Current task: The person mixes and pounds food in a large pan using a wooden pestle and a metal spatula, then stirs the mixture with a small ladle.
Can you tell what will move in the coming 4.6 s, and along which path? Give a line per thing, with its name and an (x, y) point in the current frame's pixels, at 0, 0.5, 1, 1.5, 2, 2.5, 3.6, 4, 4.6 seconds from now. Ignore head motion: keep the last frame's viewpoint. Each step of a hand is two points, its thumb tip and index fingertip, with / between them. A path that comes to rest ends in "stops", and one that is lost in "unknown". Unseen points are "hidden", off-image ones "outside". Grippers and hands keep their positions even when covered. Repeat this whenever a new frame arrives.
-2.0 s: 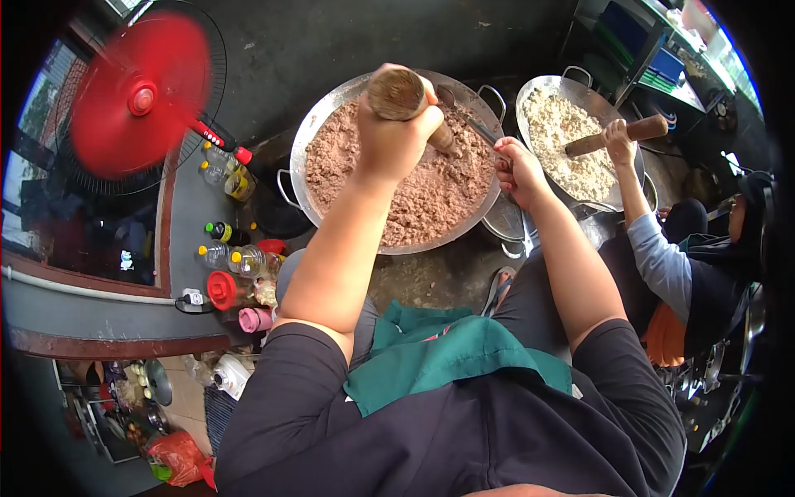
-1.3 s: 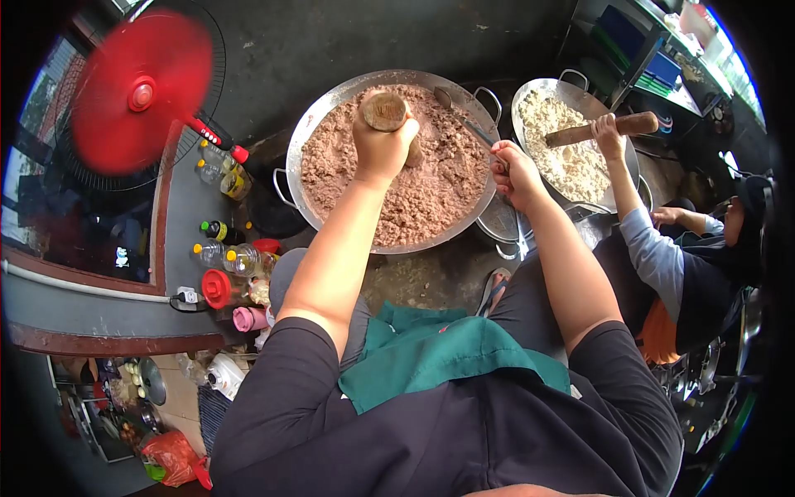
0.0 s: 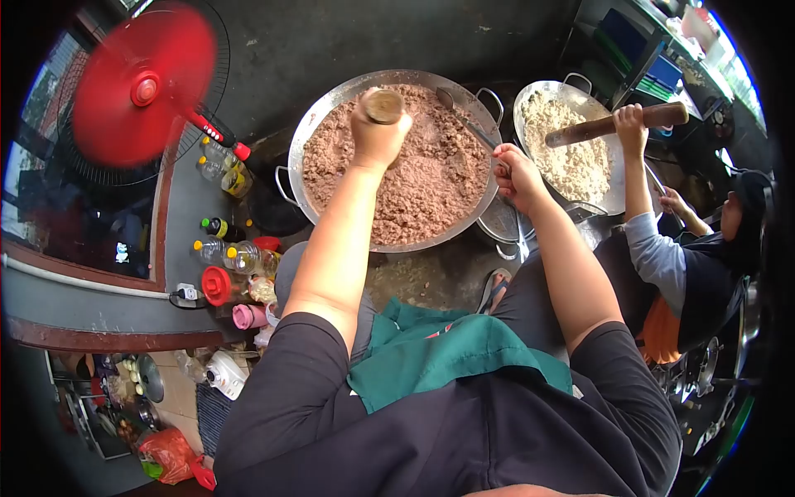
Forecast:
wooden pestle: (384, 118) (365, 126) (223, 226) (262, 270) (261, 253) (261, 240) (267, 259) (276, 284) (287, 271)
long metal spatula: (477, 130) (473, 130) (495, 145) (482, 173) (447, 212) (411, 189) (375, 188) (376, 200) (428, 175)
left hand: (401, 112)/(395, 107) (382, 102)/(374, 91) (214, 207)/(198, 212) (258, 273)/(239, 273) (257, 263)/(237, 261) (245, 264)/(227, 260) (272, 282)/(252, 273) (285, 308)/(266, 303) (295, 285)/(274, 281)
right hand: (501, 158)/(498, 155) (493, 157)/(490, 152) (529, 124)/(532, 127) (525, 148)/(519, 154) (464, 219)/(462, 219) (422, 196)/(424, 207) (409, 235)/(411, 208) (417, 252)/(416, 224) (475, 232)/(472, 203)

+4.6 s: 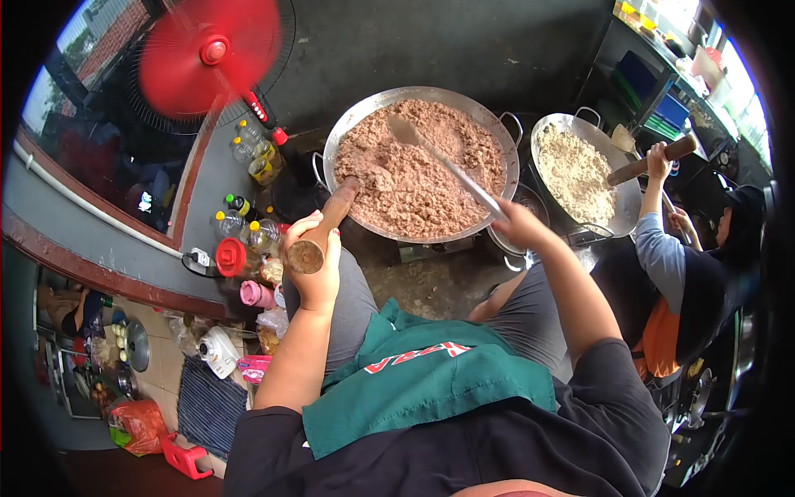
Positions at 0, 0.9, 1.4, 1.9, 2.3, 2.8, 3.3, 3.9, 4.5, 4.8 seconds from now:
wooden pestle: (330, 216) (335, 204) (325, 206) (320, 204) (325, 202) (319, 214) (317, 217) (315, 225) (298, 236) (314, 204)
long metal spatula: (456, 170) (436, 227) (492, 187) (444, 198) (425, 182) (422, 174) (413, 164) (410, 157) (403, 214) (489, 182)
left hand: (334, 232)/(317, 223) (343, 216)/(327, 205) (324, 224)/(308, 214) (318, 228)/(301, 218) (320, 230)/(302, 220) (321, 237)/(304, 226) (319, 238)/(302, 228) (325, 254)/(307, 242) (303, 264)/(278, 250) (320, 226)/(305, 211)
right hand: (492, 223)/(491, 199) (484, 297)/(482, 262) (515, 252)/(520, 234) (451, 200)/(454, 205) (425, 189)/(426, 193) (415, 187)/(416, 188) (411, 193)/(414, 192) (418, 202)/(419, 187) (435, 261)/(433, 233) (518, 211)/(520, 210)

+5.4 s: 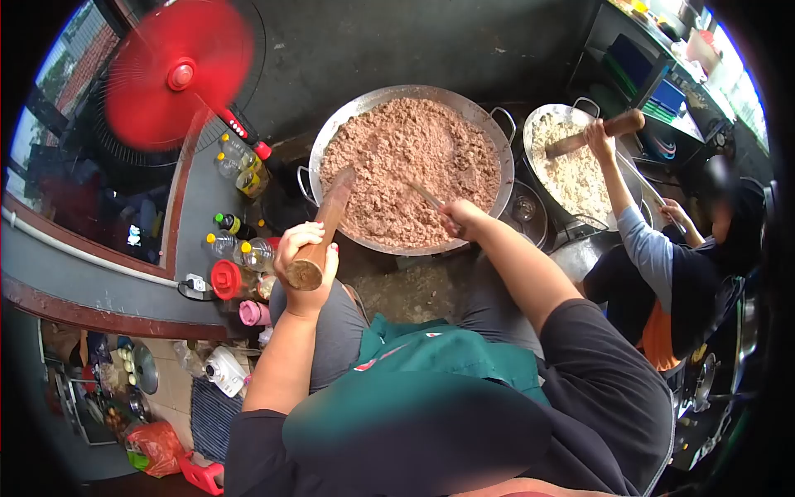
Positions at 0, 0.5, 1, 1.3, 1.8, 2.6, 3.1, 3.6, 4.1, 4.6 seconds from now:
wooden pestle: (327, 220) (350, 222) (358, 218) (364, 214) (359, 213) (341, 220) (338, 222) (328, 223) (318, 234) (311, 246)
long metal spatula: (431, 200) (438, 178) (470, 164) (495, 160) (517, 183) (455, 204) (503, 225) (524, 239) (460, 204) (421, 242)
left hand: (333, 244)/(318, 241) (348, 244)/(336, 236) (354, 238)/(340, 229) (362, 235)/(349, 227) (358, 234)/(347, 225) (343, 237)/(330, 229) (342, 237)/(328, 229) (333, 240)/(317, 230) (324, 256)/(308, 242) (317, 273)/(302, 264)
right hand: (440, 208)/(441, 211) (446, 182)/(447, 182) (491, 168)/(481, 176) (521, 171)/(505, 174) (549, 203)/(532, 201) (472, 224)/(470, 230) (534, 255)/(521, 260) (562, 280)/(543, 288) (482, 253)/(485, 233) (460, 303)/(462, 283)

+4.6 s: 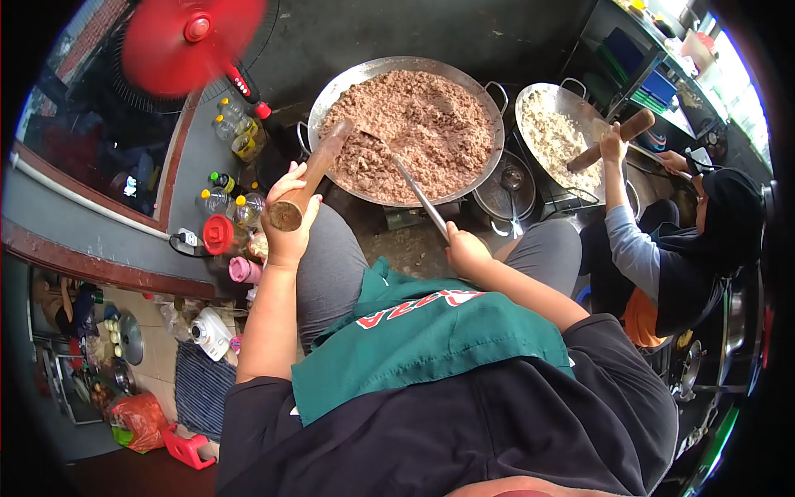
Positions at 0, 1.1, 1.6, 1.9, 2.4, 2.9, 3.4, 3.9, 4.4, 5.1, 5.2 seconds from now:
wooden pestle: (314, 170) (291, 175) (281, 174) (280, 172) (274, 176) (276, 190) (274, 213) (276, 213) (279, 201) (295, 191) (295, 189)
long metal spatula: (415, 189) (492, 194) (416, 213) (389, 205) (363, 179) (396, 133) (355, 145) (338, 127) (423, 103) (389, 133) (376, 132)
left hand: (317, 199)/(304, 186) (293, 206)/(274, 194) (279, 207)/(261, 196) (278, 205)/(258, 196) (276, 212)/(254, 202) (279, 220)/(259, 211) (291, 227)/(272, 212) (294, 224)/(273, 207) (291, 223)/(271, 210) (303, 214)/(284, 198) (307, 213)/(288, 197)
right hand: (451, 250)/(453, 230) (582, 219)/(554, 192) (480, 269)/(466, 235) (436, 261)/(429, 229) (383, 222)/(385, 202) (427, 162)/(421, 157) (422, 153)/(396, 142) (357, 153)/(359, 148) (450, 125)/(448, 119) (393, 156)/(392, 162) (385, 160)/(388, 163)

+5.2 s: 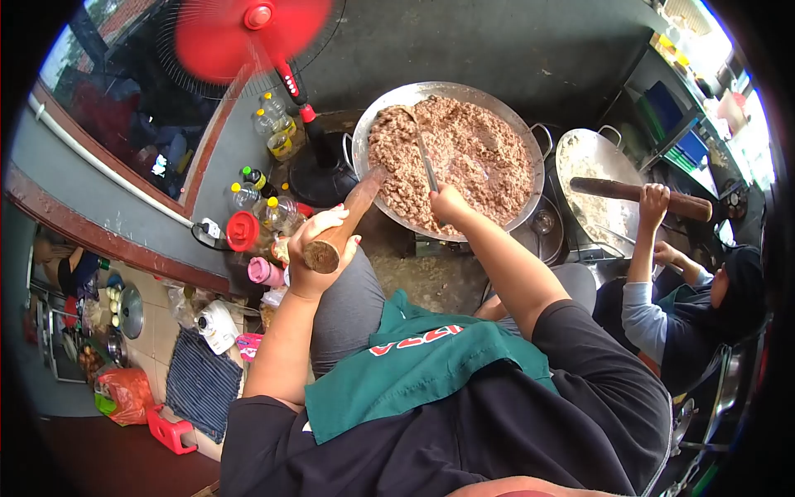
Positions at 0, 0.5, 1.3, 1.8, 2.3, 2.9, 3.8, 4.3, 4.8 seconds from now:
wooden pestle: (349, 212) (340, 220) (360, 197) (362, 184) (371, 181) (365, 182) (358, 202) (348, 209) (337, 206)
long metal spatula: (426, 160) (444, 181) (541, 192) (492, 206) (459, 185) (457, 165) (420, 164) (433, 175) (476, 175)
left hand: (357, 239)/(341, 220) (350, 236)/(329, 225) (372, 214)/(363, 204) (369, 208)/(358, 199) (379, 207)/(370, 197) (373, 211)/(363, 198) (375, 231)/(362, 218) (359, 235)/(343, 222) (340, 238)/(322, 222)
right hand: (431, 191)/(433, 193) (464, 221)/(458, 217) (574, 199)/(575, 210) (505, 212)/(501, 213) (465, 189)/(460, 194) (456, 178)/(457, 182) (432, 210)/(437, 200) (458, 227)/(461, 211) (498, 219)/(498, 205)

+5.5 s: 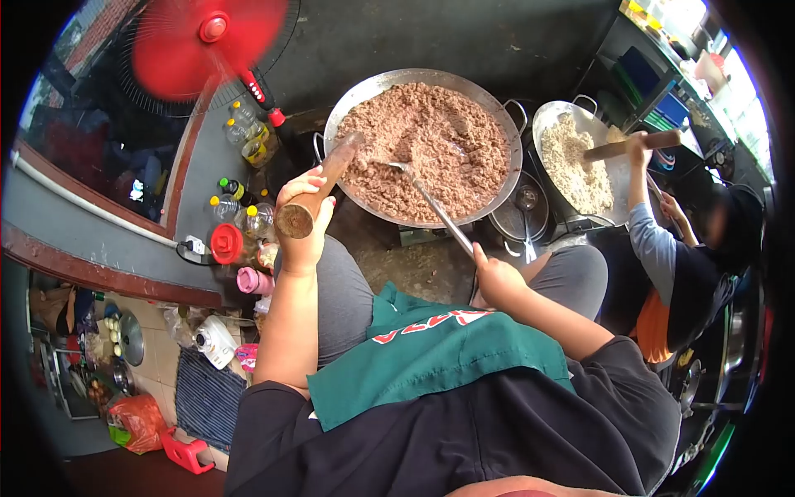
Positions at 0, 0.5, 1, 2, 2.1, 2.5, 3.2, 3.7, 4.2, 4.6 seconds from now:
wooden pestle: (324, 178) (334, 179) (338, 184) (334, 189) (335, 190) (341, 187) (339, 187) (346, 174) (360, 172) (359, 174)
long metal spatula: (437, 210) (476, 131) (485, 168) (503, 186) (486, 198) (449, 238) (504, 185) (442, 173) (435, 152) (434, 148)
left hand: (331, 200)/(316, 191) (341, 200)/(328, 188) (348, 201)/(335, 190) (346, 207)/(331, 197) (347, 207)/(331, 196) (354, 202)/(339, 192) (352, 208)/(338, 196) (360, 207)/(349, 193) (375, 202)/(366, 187) (375, 201)/(366, 187)
right hand: (484, 277)/(479, 245) (506, 163)/(499, 149) (536, 191)/(521, 178) (531, 234)/(529, 221) (508, 246)/(509, 228) (483, 303)/(485, 270) (521, 196)/(524, 207) (448, 179)/(448, 186) (435, 158)/(439, 164) (435, 163)/(436, 168)

